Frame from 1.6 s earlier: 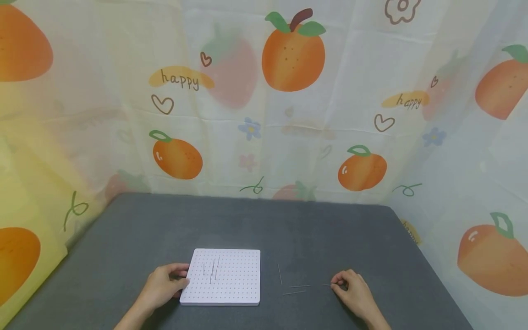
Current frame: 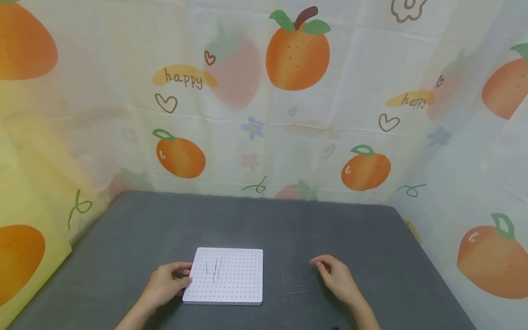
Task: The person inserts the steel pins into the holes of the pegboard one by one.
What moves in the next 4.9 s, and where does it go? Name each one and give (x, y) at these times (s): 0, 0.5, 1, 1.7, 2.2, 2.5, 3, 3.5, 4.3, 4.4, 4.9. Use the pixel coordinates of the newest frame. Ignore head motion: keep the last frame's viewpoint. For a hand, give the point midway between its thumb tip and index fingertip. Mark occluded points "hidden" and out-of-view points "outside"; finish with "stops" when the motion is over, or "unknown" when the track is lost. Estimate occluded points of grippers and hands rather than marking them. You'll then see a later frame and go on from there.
steel pin: (312, 266) (296, 256) (270, 257) (241, 262) (229, 269) (226, 271) stops
right hand: (307, 262) (292, 254) (265, 254) (239, 256) (227, 263) (224, 264) (222, 266) (221, 268) (229, 267) (233, 266) (255, 265)

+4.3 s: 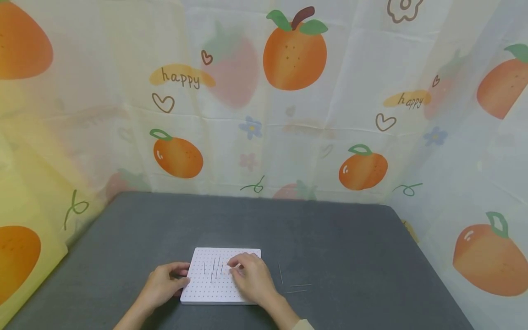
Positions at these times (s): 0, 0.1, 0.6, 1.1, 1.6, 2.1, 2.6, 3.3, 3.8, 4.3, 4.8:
steel pin: (299, 285) (299, 285) (299, 285) (299, 285) (299, 285) (299, 285) (296, 285) (295, 285) (297, 281) (288, 275) (274, 270)
right hand: (227, 266) (231, 266) (253, 264) (277, 264) (291, 279) (295, 282) (294, 285) (295, 283) (294, 277) (285, 270) (269, 264)

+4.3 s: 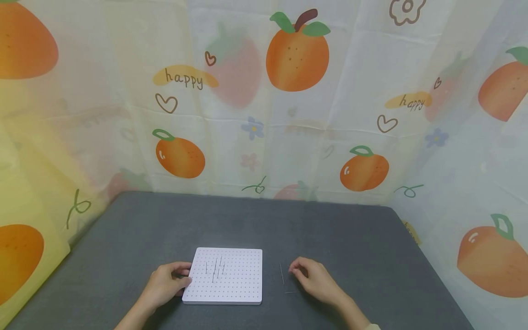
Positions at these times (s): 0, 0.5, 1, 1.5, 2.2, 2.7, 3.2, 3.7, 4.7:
steel pin: (290, 274) (276, 269) (259, 269) (243, 267) (230, 266) stops
right hand: (286, 271) (270, 264) (255, 261) (240, 259) (227, 259) (224, 263) (224, 265) (225, 266) (256, 262)

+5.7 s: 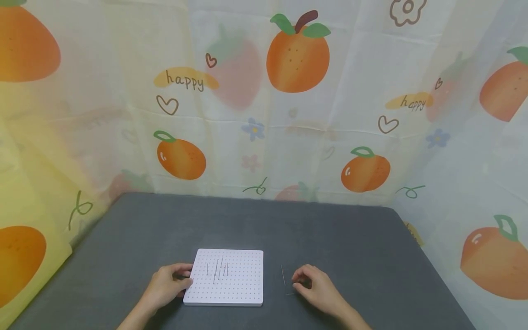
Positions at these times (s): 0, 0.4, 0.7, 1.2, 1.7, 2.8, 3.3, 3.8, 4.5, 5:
steel pin: (293, 294) (293, 294) (293, 294) (295, 293) (295, 293) (296, 283) (288, 275) (277, 275) (254, 277) (240, 275)
right hand: (288, 281) (292, 285) (294, 288) (295, 291) (294, 292) (293, 280) (285, 271) (274, 267) (250, 271) (238, 271)

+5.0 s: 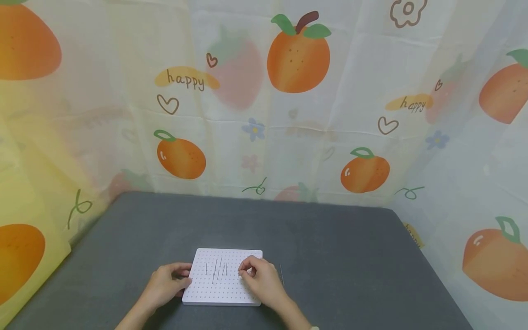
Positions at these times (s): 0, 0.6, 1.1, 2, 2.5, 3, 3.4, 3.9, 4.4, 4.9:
right hand: (237, 271) (231, 268) (229, 268) (227, 273) (227, 274) (234, 272) (253, 267) (276, 266) (279, 270) (277, 271)

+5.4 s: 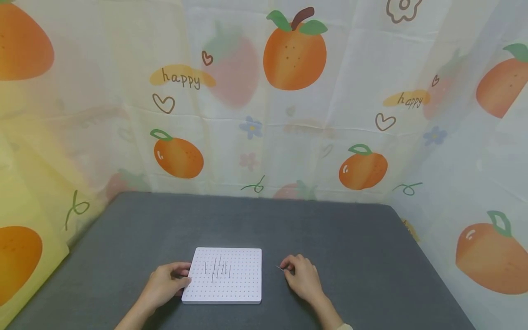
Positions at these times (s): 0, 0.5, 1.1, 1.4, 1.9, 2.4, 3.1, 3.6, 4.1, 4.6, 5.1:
steel pin: (281, 269) (279, 268) (279, 271) (278, 271) (280, 267) (267, 264) (253, 269) (242, 271) (239, 271) (238, 272) hidden
right hand: (279, 268) (279, 269) (279, 271) (279, 272) (277, 263) (265, 261) (249, 262) (239, 264) (235, 266) (235, 268) unknown

